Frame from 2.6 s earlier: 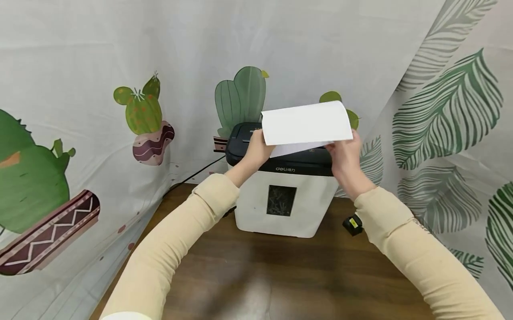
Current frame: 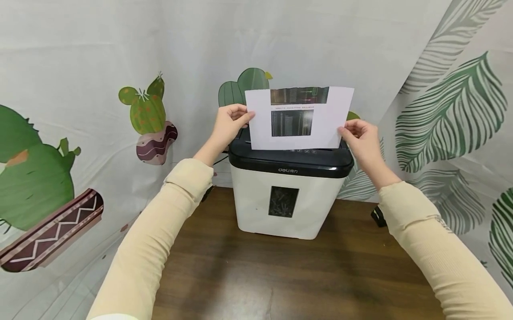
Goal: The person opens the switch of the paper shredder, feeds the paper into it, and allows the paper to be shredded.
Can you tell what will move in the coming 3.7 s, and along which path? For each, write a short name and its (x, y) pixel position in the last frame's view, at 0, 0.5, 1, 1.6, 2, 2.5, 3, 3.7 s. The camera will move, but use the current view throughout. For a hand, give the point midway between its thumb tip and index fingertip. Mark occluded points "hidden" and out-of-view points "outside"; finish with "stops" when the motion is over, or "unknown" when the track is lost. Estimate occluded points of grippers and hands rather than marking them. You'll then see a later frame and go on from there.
white paper with printed pictures: (297, 118) (301, 121) (302, 123) (296, 123) (295, 126) (294, 130) (294, 131) (293, 136)
left hand: (255, 114) (259, 113) (260, 115) (258, 111) (259, 115) (258, 121) (258, 124) (259, 128)
right hand: (342, 128) (344, 132) (343, 137) (337, 138) (340, 128) (340, 132) (338, 133) (336, 139)

